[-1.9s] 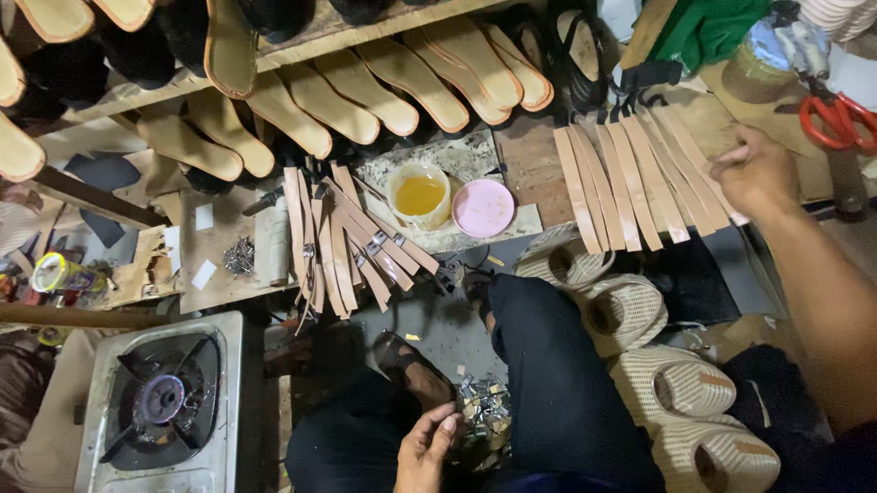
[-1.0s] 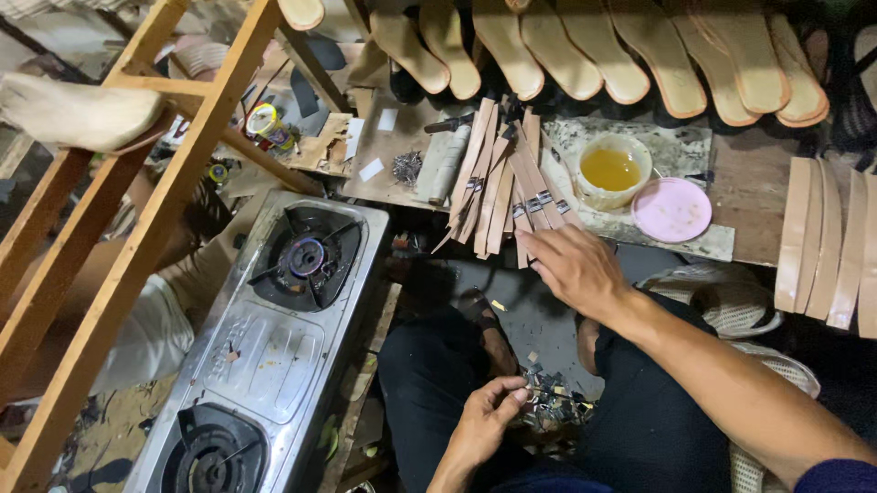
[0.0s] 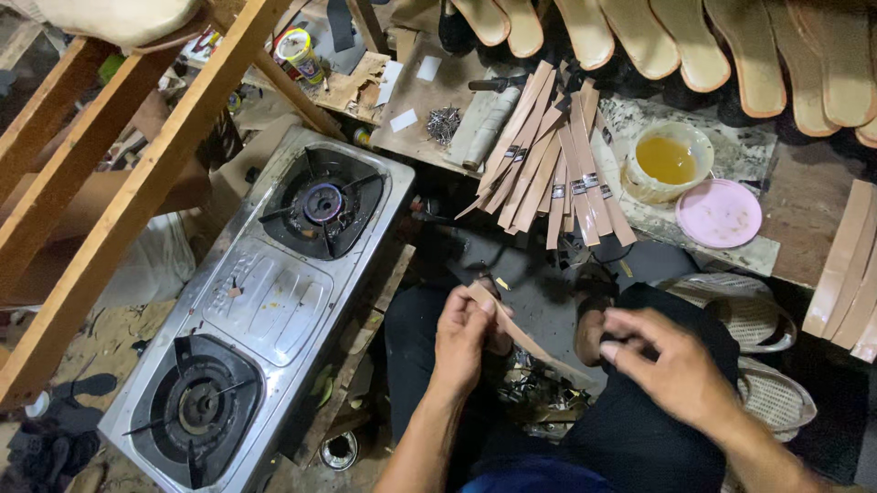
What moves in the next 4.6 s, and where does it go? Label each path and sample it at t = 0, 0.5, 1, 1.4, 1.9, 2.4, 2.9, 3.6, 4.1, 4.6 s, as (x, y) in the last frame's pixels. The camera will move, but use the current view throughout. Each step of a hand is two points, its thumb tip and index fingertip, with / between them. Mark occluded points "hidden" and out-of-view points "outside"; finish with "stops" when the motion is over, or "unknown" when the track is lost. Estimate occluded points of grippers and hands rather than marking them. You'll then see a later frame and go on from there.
tan leather strap with black tip: (523, 337) (497, 345) (514, 376) (536, 394) (538, 403) (533, 390) (566, 343) (491, 307) (510, 308) (524, 319)
left hand: (483, 299)/(490, 289) (490, 327)/(504, 332) (511, 333)/(520, 323) (527, 338)/(539, 318) (528, 347)/(547, 325) (515, 337)/(527, 312) (568, 386)/(569, 382) (505, 317)/(509, 318) (519, 320)/(524, 316) (520, 328)/(528, 326)
right hand: (615, 355)/(614, 318) (637, 205)/(663, 174) (602, 284)/(606, 273) (564, 342)/(550, 313) (578, 333)/(558, 308) (559, 359)/(564, 318) (564, 328)/(574, 269) (573, 345)/(554, 319) (576, 356)/(551, 337) (601, 345)/(587, 323)

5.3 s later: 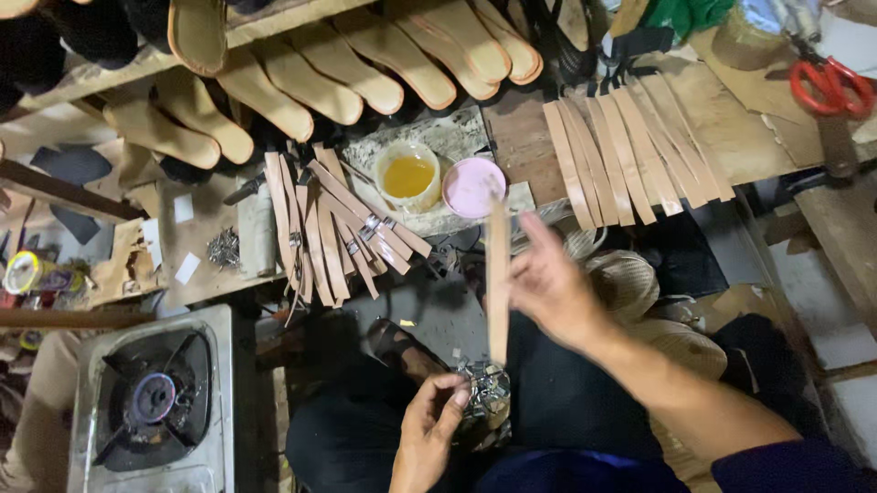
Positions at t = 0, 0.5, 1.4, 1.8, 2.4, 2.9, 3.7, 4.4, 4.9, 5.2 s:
tan leather strap with black tip: (497, 281) (638, 89) (459, 130) stops
tan leather strap with black tip: (370, 236) (370, 236) (370, 236) (356, 216) (374, 347) (357, 400) (420, 406) (434, 412) (400, 387) (404, 347)
left hand: (463, 396)/(464, 384) (447, 406)/(450, 397) (447, 394)/(445, 389) (426, 394)/(428, 388) (318, 352)/(332, 320) (302, 392)/(299, 371) (385, 359)/(392, 349) (395, 369)/(404, 349) (366, 368)/(364, 343) (443, 388)/(445, 367)
right hand: (508, 289)/(526, 218) (639, 83)/(720, 69) (506, 156)/(514, 107) (393, 264)/(352, 241) (441, 354)/(420, 306) (411, 277)/(405, 258) (410, 356)/(373, 346) (429, 347)/(382, 355) (417, 403)/(385, 359) (411, 360)/(385, 299)

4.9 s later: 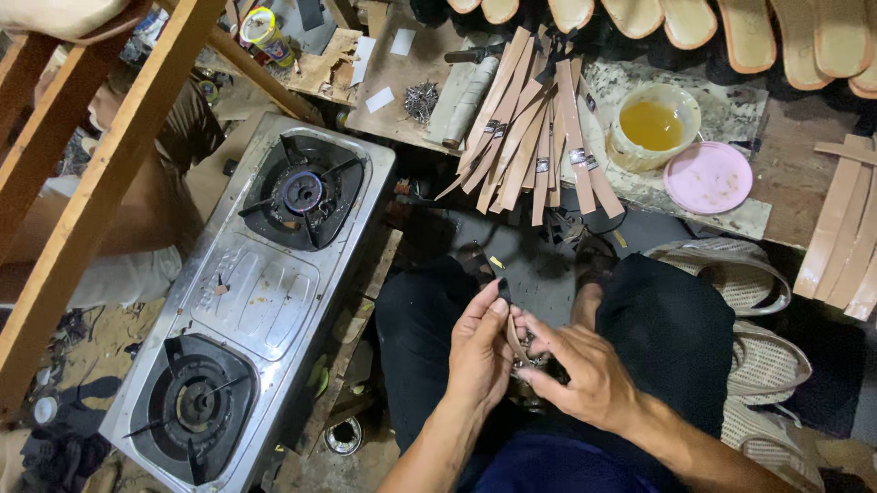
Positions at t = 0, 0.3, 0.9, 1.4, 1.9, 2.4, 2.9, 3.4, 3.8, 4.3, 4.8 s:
tan leather strap with black tip: (515, 338) (540, 310) (474, 298) (476, 292) (475, 297) (533, 308) (702, 320) outside (833, 172) stops
left hand: (501, 305)/(505, 281) (558, 368)/(565, 350) (497, 311)/(503, 311) (502, 301)/(507, 301) (494, 302)/(502, 303) (551, 344)/(556, 330) (565, 388)/(567, 372) (527, 374)/(530, 364) (525, 373)/(528, 364) (524, 372)/(526, 365) (537, 367)/(538, 360)
right hand: (532, 366)/(535, 313) (554, 328)/(567, 261) (616, 189)/(632, 184) (559, 343)/(535, 315) (575, 338)/(551, 314) (573, 352)/(572, 310) (678, 336)/(764, 284) outside outside outside (678, 242)/(686, 218)

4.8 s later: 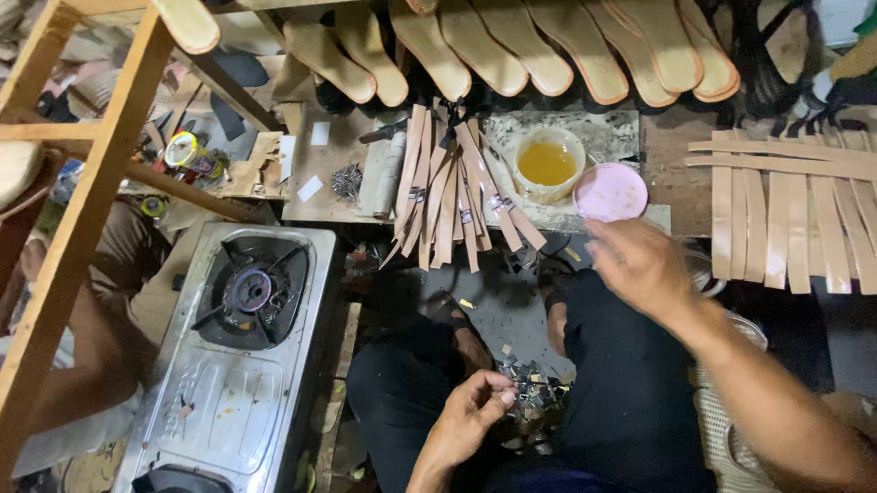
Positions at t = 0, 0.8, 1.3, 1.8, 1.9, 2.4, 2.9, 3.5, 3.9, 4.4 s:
tan leather strap with black tip: (488, 188) (486, 292) (458, 321) (445, 368) (463, 381) (451, 366) (473, 400) (491, 407) (489, 408) (490, 428)
left hand: (511, 395)/(511, 388) (451, 340)/(458, 303) (420, 328)/(434, 302) (402, 336)/(404, 318) (424, 344)/(434, 332) (447, 352)/(459, 350) (474, 356)/(482, 346) (483, 354)/(490, 348) (480, 355)/(488, 338) (469, 377)/(486, 345)
right hand: (596, 244)/(596, 222) (545, 318)/(547, 280) (550, 342)/(544, 306) (547, 303)/(539, 265) (547, 238)/(553, 205) (543, 186)/(564, 170) (491, 326)/(473, 284) (507, 340)/(496, 305) (507, 352)/(491, 324) (505, 357)/(474, 341)

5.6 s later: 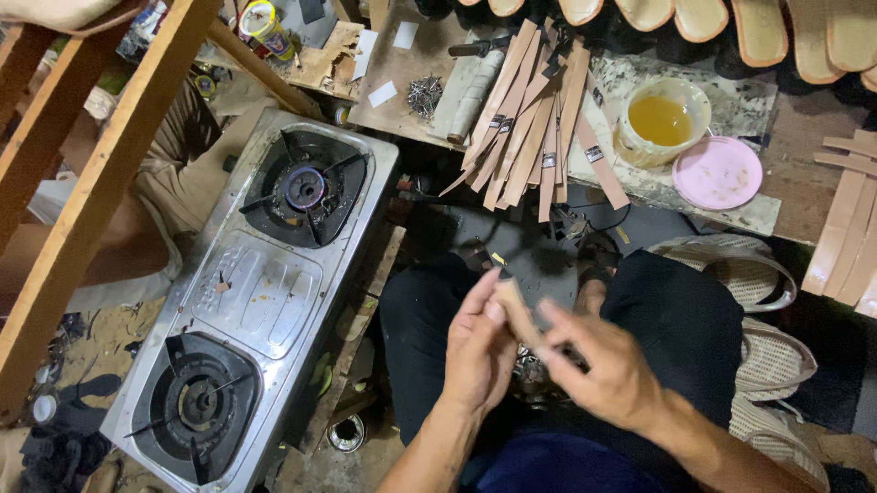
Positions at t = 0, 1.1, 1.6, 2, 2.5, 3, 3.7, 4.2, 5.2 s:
tan leather strap with black tip: (521, 318) (467, 294) (479, 289) (477, 294) (482, 295) (497, 302) (561, 323) outside (857, 184)
left hand: (500, 312)/(507, 274) (501, 296)/(507, 304) (515, 294)/(522, 298) (508, 294)/(516, 300) (514, 298)/(520, 308) (525, 307)/(531, 315) (565, 376)/(567, 368) (557, 383)/(556, 376) (563, 379)/(561, 369)
right hand: (542, 358)/(545, 299) (598, 252)/(602, 250) (570, 328)/(542, 310) (584, 338)/(555, 324) (583, 333)/(556, 315) (593, 332)/(561, 306) (573, 351)/(576, 299) (838, 293)/outside (823, 221)/outside

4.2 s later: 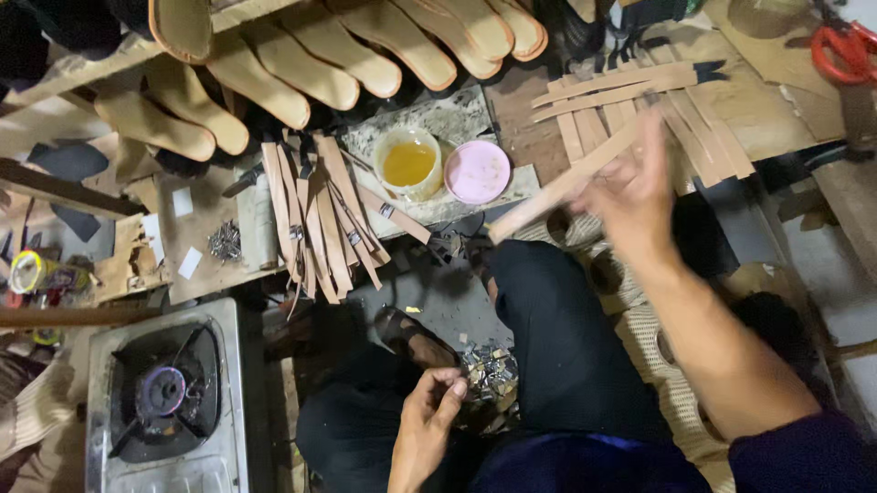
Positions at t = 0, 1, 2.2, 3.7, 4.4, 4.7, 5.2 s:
tan leather strap with black tip: (575, 178) (514, 117) stops
tan leather strap with black tip: (389, 211) (389, 211) (411, 339) (441, 383) (453, 395) (452, 395) (459, 404)
left hand: (462, 385)/(463, 377) (466, 377)/(465, 368) (313, 348)/(314, 324) (432, 347)/(440, 340) (421, 345)/(425, 328) (421, 347)/(426, 328) (430, 356)/(431, 333)
right hand: (582, 185)/(653, 110) (544, 141)/(556, 88) (476, 328)/(456, 293) (430, 327)/(413, 304) (445, 329)/(409, 328) (444, 333)/(409, 332) (450, 326)/(425, 318)

